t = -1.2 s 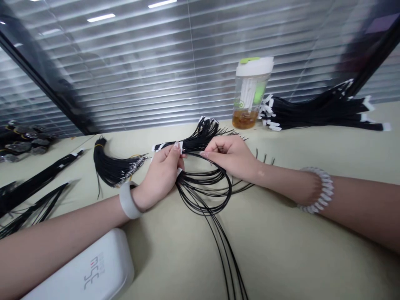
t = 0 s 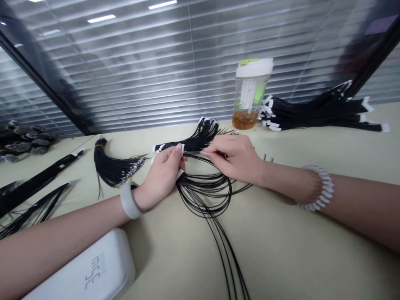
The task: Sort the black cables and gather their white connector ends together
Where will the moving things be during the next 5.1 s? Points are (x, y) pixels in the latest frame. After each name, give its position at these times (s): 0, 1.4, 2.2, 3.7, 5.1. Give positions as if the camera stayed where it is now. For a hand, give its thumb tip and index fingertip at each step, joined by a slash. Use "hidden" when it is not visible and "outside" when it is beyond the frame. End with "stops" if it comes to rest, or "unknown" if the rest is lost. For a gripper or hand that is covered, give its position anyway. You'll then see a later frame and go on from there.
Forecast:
looped black cable bundle with white connectors: (204, 184) (209, 189) (196, 168) (204, 177) (209, 182)
left hand: (182, 146)/(184, 166) (194, 149)/(190, 170) (169, 139)/(178, 152) (178, 141)/(184, 159) (184, 145)/(186, 167)
right hand: (207, 153)/(209, 160) (207, 159)/(209, 162) (203, 169)/(225, 176) (222, 96)/(241, 26) (206, 145)/(221, 152)

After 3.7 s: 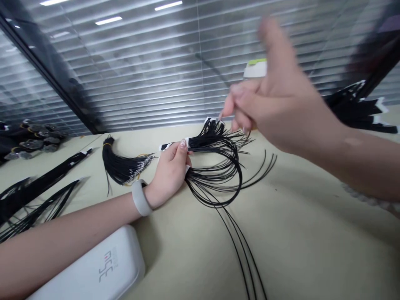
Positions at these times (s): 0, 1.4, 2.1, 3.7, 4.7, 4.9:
looped black cable bundle with white connectors: (212, 177) (216, 183) (217, 184) (218, 188) (205, 168) (205, 169)
left hand: (186, 141)/(191, 159) (192, 145)/(193, 167) (194, 145)/(195, 167) (200, 151)/(198, 172) unknown
right hand: (233, 97)/(254, 27) (213, 145)/(229, 152) (209, 149)/(221, 159) (206, 155)/(208, 163) (215, 174)/(224, 190) (209, 177)/(216, 189)

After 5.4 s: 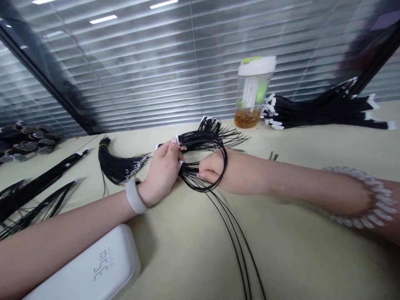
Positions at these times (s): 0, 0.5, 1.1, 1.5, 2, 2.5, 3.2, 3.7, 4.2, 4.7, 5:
looped black cable bundle with white connectors: (201, 168) (202, 170) (218, 195) (210, 180) (210, 185) (211, 187) (206, 173) (196, 168) (200, 169) (203, 173) (203, 172)
left hand: (178, 137)/(182, 156) (180, 138)/(186, 155) (200, 152)/(195, 172) (183, 142)/(187, 162) (188, 145)/(191, 165) (193, 146)/(192, 168) (184, 141)/(187, 159) (173, 136)/(180, 150) (175, 137)/(182, 152) (180, 137)/(184, 158) (180, 137)/(184, 158)
right hand: (203, 174)/(218, 181) (231, 167)/(230, 174) (238, 71)/(221, 66) (202, 144)/(207, 151) (201, 152)/(208, 160) (204, 155)/(207, 163) (199, 150)/(210, 149) (194, 162)/(222, 157) (197, 175)/(210, 182) (200, 178)/(206, 186) (200, 178)/(207, 186)

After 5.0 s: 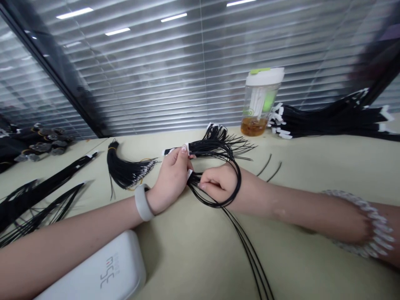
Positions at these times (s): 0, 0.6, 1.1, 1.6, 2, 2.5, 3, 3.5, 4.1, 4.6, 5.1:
looped black cable bundle with white connectors: (209, 181) (209, 182) (215, 183) (215, 185) (214, 184) (215, 184) (215, 185) (219, 191) (216, 184) (204, 174) (205, 175)
left hand: (188, 144)/(190, 166) (188, 146)/(193, 165) (189, 147)/(193, 166) (190, 149)/(193, 167) (190, 149)/(191, 169) (191, 149)/(191, 169) (192, 150)/(192, 171) (204, 158)/(198, 176) (198, 151)/(194, 171) (187, 146)/(191, 158) (186, 146)/(187, 163)
right hand: (206, 187)/(213, 195) (218, 186)/(224, 190) (233, 109)/(221, 97) (210, 152)/(220, 161) (214, 150)/(228, 162) (214, 152)/(229, 163) (212, 153)/(225, 164) (208, 161)/(211, 167) (217, 164)/(217, 157) (207, 164)/(226, 145) (216, 183)/(231, 194)

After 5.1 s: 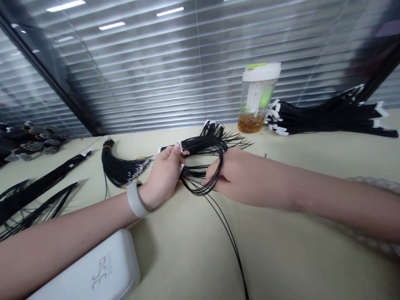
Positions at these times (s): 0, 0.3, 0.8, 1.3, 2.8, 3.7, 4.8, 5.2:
looped black cable bundle with white connectors: (201, 172) (203, 173) (204, 174) (211, 177) (211, 184) (212, 188) (212, 190) (206, 184)
left hand: (182, 143)/(183, 161) (182, 144)/(185, 161) (184, 144)/(187, 161) (187, 145)/(187, 165) (188, 148)/(190, 166) (192, 150)/(193, 169) (196, 150)/(192, 171) (188, 146)/(189, 164)
right hand: (213, 180)/(227, 191) (212, 180)/(226, 188) (220, 177)/(232, 185) (220, 112)/(210, 116) (210, 148)/(208, 150) (206, 160)/(209, 165) (210, 162)/(208, 158) (205, 168)/(234, 169)

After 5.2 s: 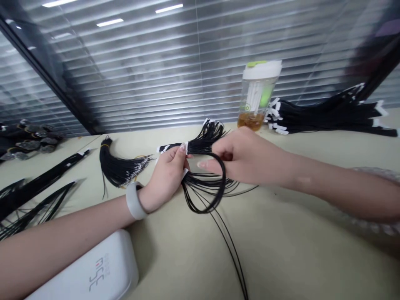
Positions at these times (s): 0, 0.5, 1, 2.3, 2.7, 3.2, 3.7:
looped black cable bundle with white connectors: (205, 183) (208, 183) (206, 181) (212, 187) stops
left hand: (187, 145)/(188, 163) (187, 146)/(189, 163) (188, 145)/(190, 161) (192, 149)/(192, 168) (194, 150)/(192, 170) (196, 150)/(193, 170) (197, 153)/(193, 172)
right hand: (204, 167)/(234, 168) (198, 189)/(205, 196) (215, 189)/(220, 194) (207, 150)/(218, 161) (206, 150)/(219, 162) (204, 156)/(212, 168) (202, 160)/(206, 167)

